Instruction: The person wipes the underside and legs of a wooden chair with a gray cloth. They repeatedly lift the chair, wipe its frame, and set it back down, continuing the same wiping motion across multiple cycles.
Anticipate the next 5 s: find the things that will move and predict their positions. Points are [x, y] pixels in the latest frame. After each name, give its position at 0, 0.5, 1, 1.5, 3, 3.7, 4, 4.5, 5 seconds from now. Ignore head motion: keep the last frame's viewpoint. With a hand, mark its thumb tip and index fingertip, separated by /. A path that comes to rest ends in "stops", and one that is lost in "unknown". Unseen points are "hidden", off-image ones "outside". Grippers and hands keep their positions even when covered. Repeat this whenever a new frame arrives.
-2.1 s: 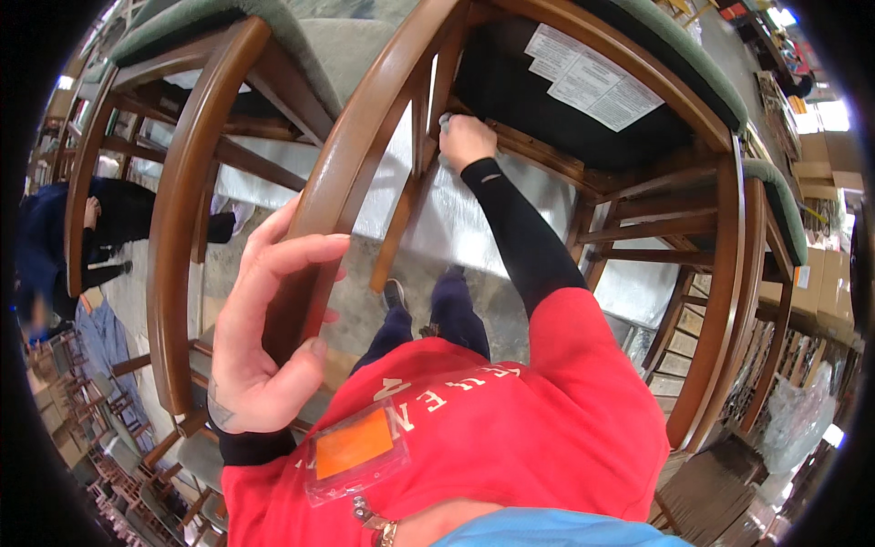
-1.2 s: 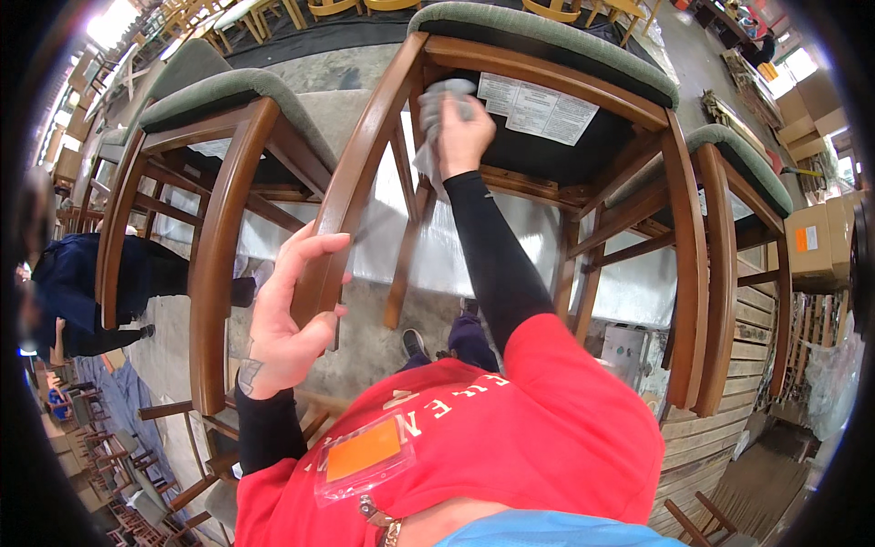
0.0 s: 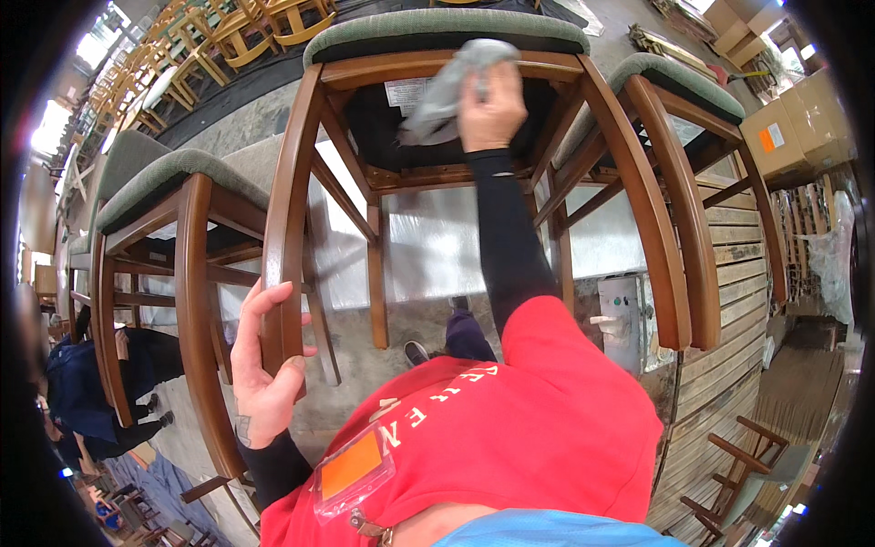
gray cloth: [451, 90] [541, 117] [528, 113] [495, 121] [390, 110] [488, 179] [464, 183] [503, 180] [388, 218]
wooden chair with green cushion: [444, 144] [447, 146] [445, 142] [442, 146] [462, 149] [455, 144] [456, 147] [455, 144] [448, 144]
left hand: [290, 366]/[283, 289] [289, 363]/[281, 286] [289, 364]/[282, 287] [278, 362]/[269, 284] [286, 377]/[279, 299] [287, 363]/[269, 291] [283, 368]/[262, 295] [287, 370]/[280, 290] [283, 363]/[280, 288]
right hand: [467, 72]/[485, 57] [560, 111]/[569, 106] [557, 93]/[555, 93] [550, 93]/[540, 83] [419, 82]/[429, 79] [505, 179]/[517, 166] [432, 193]/[434, 176] [500, 191]/[509, 182] [408, 196]/[400, 193]

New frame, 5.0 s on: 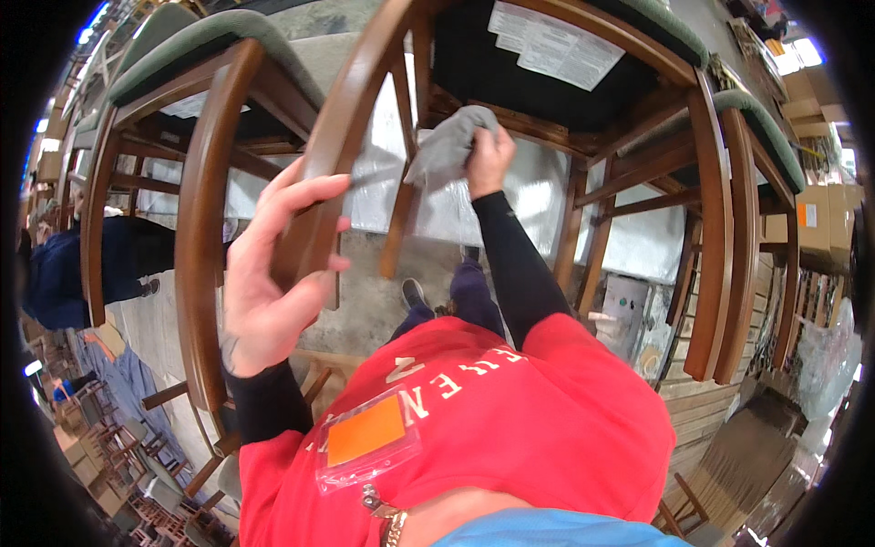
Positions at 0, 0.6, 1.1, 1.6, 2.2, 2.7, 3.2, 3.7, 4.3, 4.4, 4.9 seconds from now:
gray cloth: [448, 145] [483, 165] [538, 178] stops
wooden chair with green cushion: [725, 178] [725, 178] [725, 178] [720, 199] [744, 223] [709, 201] [707, 205] [763, 302] [781, 352] [782, 354] [781, 363]
left hand: [310, 280]/[336, 182] [303, 243]/[327, 150] [597, 421]/[604, 389] [731, 296]/[731, 300] [751, 377]/[746, 375] [674, 280]/[674, 286] [640, 138]/[628, 142] [743, 164]/[737, 160] [824, 317]/[832, 304] [827, 318]/[832, 310] [697, 345]/[687, 347]
right hand: [478, 129]/[470, 123] [464, 199]/[473, 175] [563, 405]/[559, 407] [645, 367]/[642, 358] [794, 240]/[779, 229] [778, 212]/[769, 206] [784, 237]/[776, 233] [810, 354]/[807, 342] [758, 395]/[755, 392] [759, 393]/[755, 391] [689, 405]/[683, 404]

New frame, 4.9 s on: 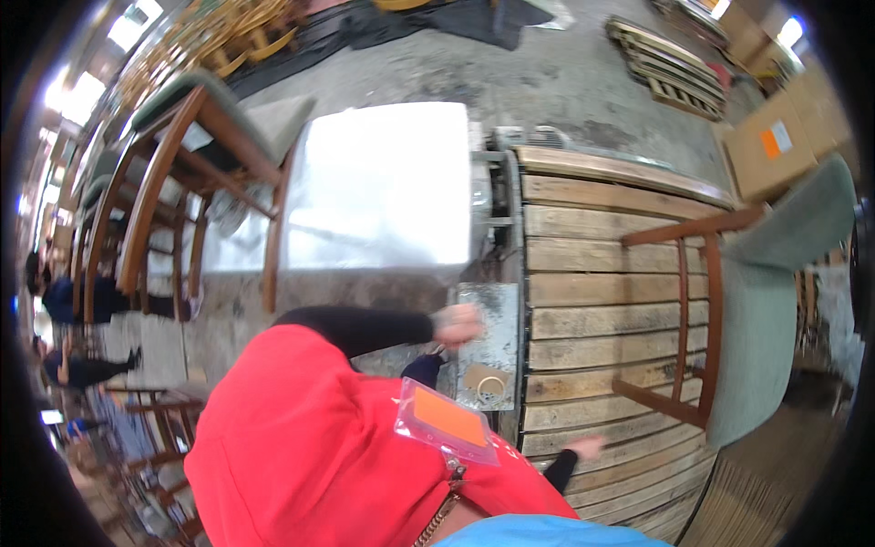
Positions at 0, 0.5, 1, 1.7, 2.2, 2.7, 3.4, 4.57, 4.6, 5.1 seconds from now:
wooden chair with green cushion: [205, 157] [205, 157] [201, 160] [214, 157] [301, 133] [335, 115] [350, 116] stops
wooden chair with green cushion: [109, 205] [109, 205] [109, 205] [109, 205] [109, 205] [109, 205] [109, 205] [122, 212] [122, 213] [179, 172]
left hand: [484, 335]/[471, 341] [197, 292]/[202, 302] [105, 245]/[95, 236] [123, 255]/[123, 252] [167, 241]/[171, 234] [198, 214]/[208, 214] [75, 286]/[83, 301] [92, 285]/[91, 279] [93, 287]/[92, 279] [115, 243]/[116, 239]
right hand: [600, 433]/[594, 432] [397, 181]/[393, 206] [172, 159]/[176, 181] [200, 144]/[210, 149] [389, 103]/[375, 115] [506, 100]/[459, 107] [263, 287]/[272, 301] [111, 228]/[120, 224] [112, 224]/[120, 221] [165, 179]/[174, 178]

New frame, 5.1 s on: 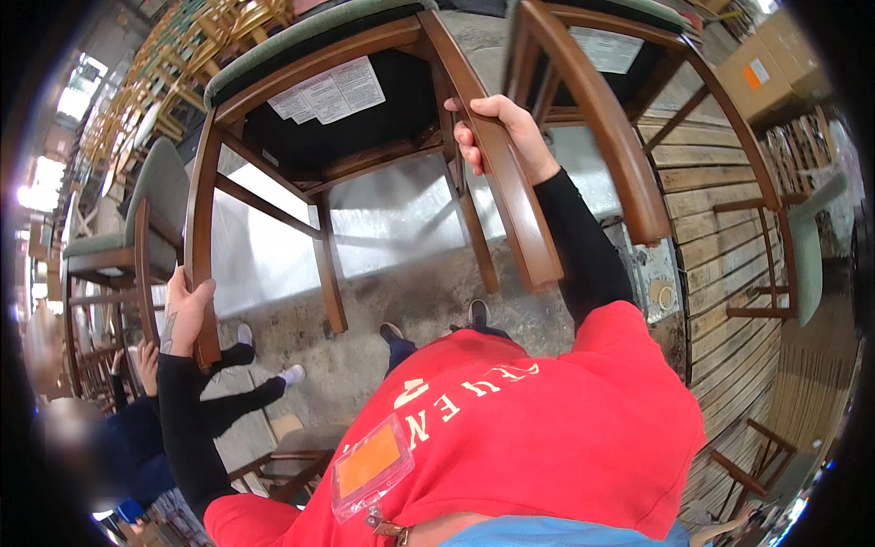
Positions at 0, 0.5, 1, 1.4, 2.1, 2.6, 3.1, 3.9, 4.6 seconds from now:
gray cloth: hidden hidden hidden [414, 167] [270, 108] [204, 300] [277, 168] [272, 339] [460, 66]
wooden chair with green cushion: [342, 130] [345, 119] [359, 118] [352, 119] [350, 116] [344, 131] stops
left hand: [203, 279]/[199, 273] [209, 274]/[210, 249] [204, 250]/[182, 219] [214, 253]/[204, 218] [221, 300]/[211, 242] [133, 356]/[122, 310] [139, 381]/[123, 337] [140, 308]/[136, 262] [224, 314]/[226, 315]
right hand: [476, 102]/[451, 110] [548, 155]/[548, 157] [534, 169]/[536, 164] [428, 172]/[436, 150] [277, 91]/[264, 81] [208, 317]/[200, 295] [191, 204]/[200, 191] [259, 338]/[265, 326] [457, 50]/[480, 4]

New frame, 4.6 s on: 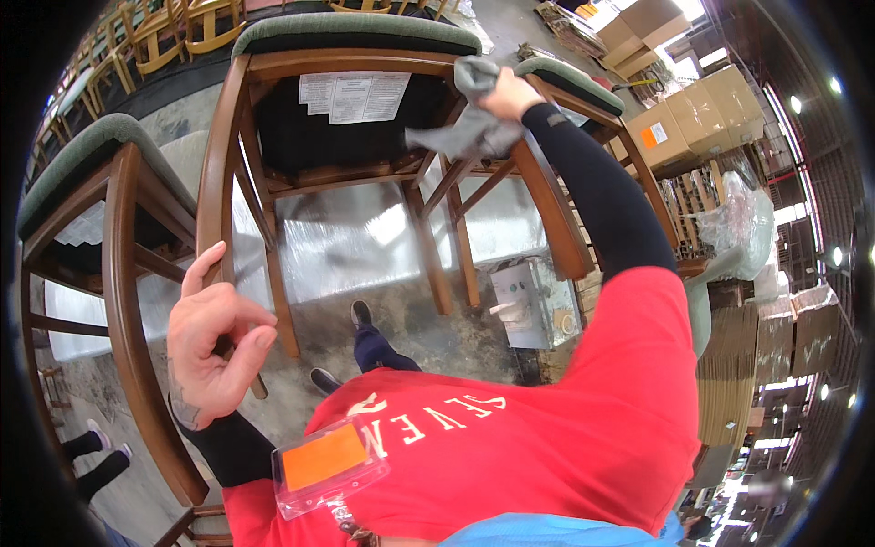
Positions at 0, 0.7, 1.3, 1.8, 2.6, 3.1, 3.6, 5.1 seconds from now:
gray cloth: [472, 112] [552, 302] [422, 180] [451, 163] [231, 206] [268, 207] [268, 245] [436, 112]
left hand: [265, 329]/[263, 331] [263, 305]/[255, 319] [250, 367]/[233, 384] [240, 349]/[228, 369] [276, 340]/[256, 355] [297, 347]/[266, 344] [282, 377]/[258, 370] [244, 357]/[236, 367]
right hand: [474, 98]/[500, 65] [568, 271]/[550, 262] [430, 178]/[444, 173] [448, 154]/[465, 140] [224, 209]/[243, 170] [256, 215]/[273, 176] [255, 241]/[264, 218] [416, 117]/[442, 120]

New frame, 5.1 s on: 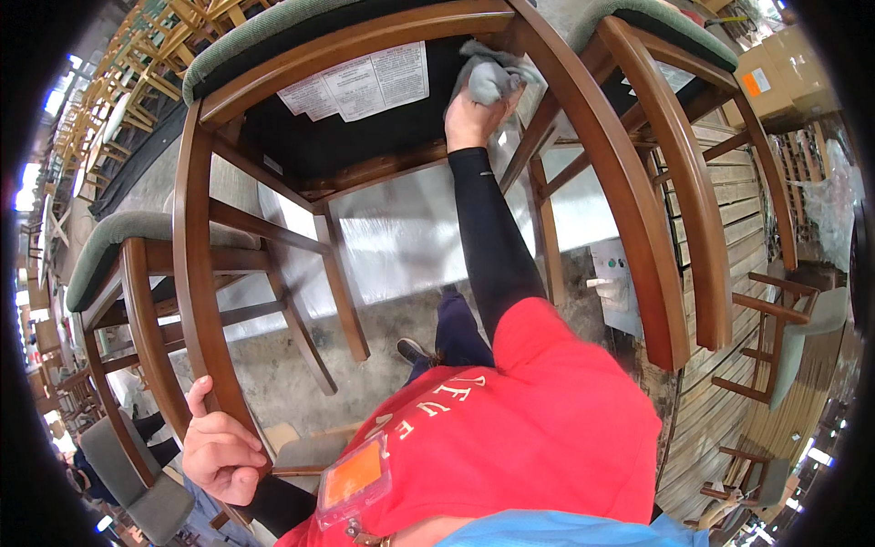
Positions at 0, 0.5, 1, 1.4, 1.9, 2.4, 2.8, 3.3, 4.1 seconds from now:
gray cloth: [492, 75] [478, 213] [435, 230] [496, 123] [491, 120] [478, 133] [494, 54] [208, 104] [263, 93]
wooden chair with green cushion: [362, 137] [312, 212] [364, 144] [368, 132] [363, 139] [369, 135] [366, 134] [369, 126] [332, 153]
left hand: [252, 459]/[251, 459] [264, 475]/[253, 452] [264, 476]/[257, 467] [257, 470]/[251, 466] [256, 469]/[250, 467] [252, 467]/[249, 462] [253, 459]/[250, 455] [252, 456]/[249, 456] [274, 472]/[263, 460]
right hand: [466, 86]/[503, 84] [483, 186]/[479, 181] [423, 283]/[417, 228] [483, 134]/[516, 123] [481, 128]/[491, 115] [490, 133]/[495, 125] [465, 40]/[506, 40] [225, 145]/[216, 128] [245, 142]/[216, 121]

